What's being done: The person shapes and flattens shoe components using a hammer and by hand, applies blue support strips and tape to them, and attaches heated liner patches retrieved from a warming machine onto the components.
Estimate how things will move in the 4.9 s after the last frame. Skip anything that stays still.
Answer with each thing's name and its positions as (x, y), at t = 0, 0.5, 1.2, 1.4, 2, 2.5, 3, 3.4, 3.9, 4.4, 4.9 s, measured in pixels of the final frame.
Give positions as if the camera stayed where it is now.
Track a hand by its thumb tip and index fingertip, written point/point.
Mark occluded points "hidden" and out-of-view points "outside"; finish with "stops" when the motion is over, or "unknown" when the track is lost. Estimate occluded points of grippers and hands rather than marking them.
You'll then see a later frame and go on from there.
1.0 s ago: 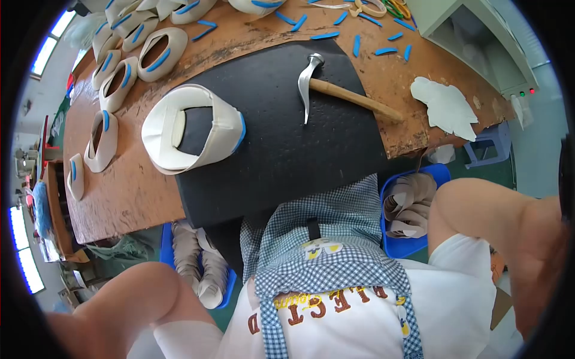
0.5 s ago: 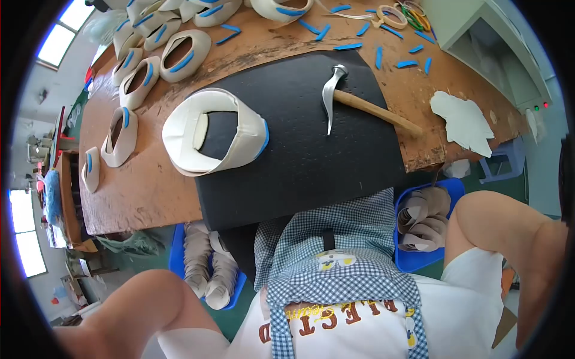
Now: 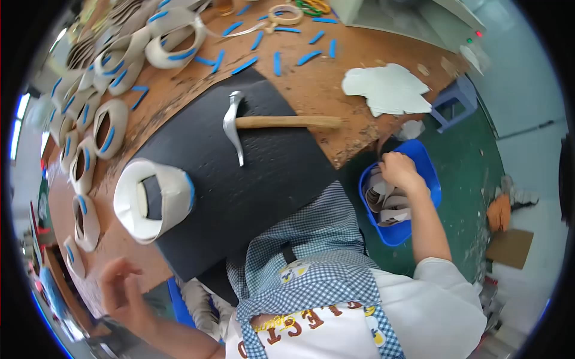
white shoe upper with blue strip: (153, 199) (153, 199) (153, 199) (153, 199) (153, 199) (153, 199) (119, 238) (131, 239) stops
brown leather sheet: (388, 131) (406, 131) (401, 132) (401, 132) (399, 138) (390, 133) (394, 133) (401, 136) (422, 134) (398, 136) (388, 128)
left hand: (129, 276)/(120, 260) (229, 233)/(233, 222) (230, 221)/(230, 212) (230, 220)/(228, 211) (231, 221)/(230, 213) (197, 235)/(188, 229) (136, 270)/(131, 262) (150, 264)/(141, 253) (164, 250)/(158, 239) (194, 240)/(192, 228) (218, 240)/(218, 228)
right hand: (380, 164)/(382, 162) (409, 131)/(402, 125) (381, 118)/(364, 120) (384, 122)/(368, 123) (372, 122)/(354, 124) (363, 116)/(350, 117) (371, 130)/(371, 118) (385, 138)/(387, 124) (403, 146)/(399, 128) (409, 163)/(407, 147) (382, 135)/(386, 127)

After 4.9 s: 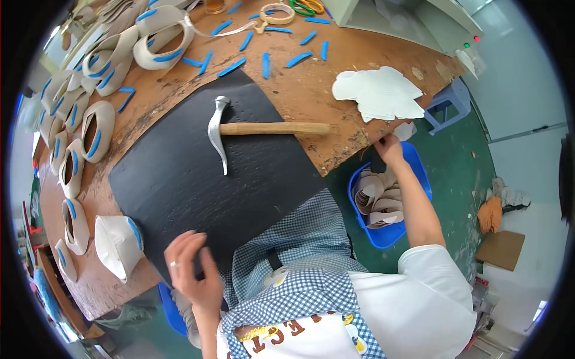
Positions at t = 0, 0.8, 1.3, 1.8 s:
brown leather sheet: (379, 133) (383, 132) (385, 132) (411, 142)
left hand: (203, 250)/(202, 239) (387, 168)/(397, 136) (389, 158)/(400, 130) (388, 168)/(374, 166)
right hand: (372, 139)/(376, 131) (368, 147)/(373, 139) (368, 152)/(373, 141) (394, 183)/(398, 171)

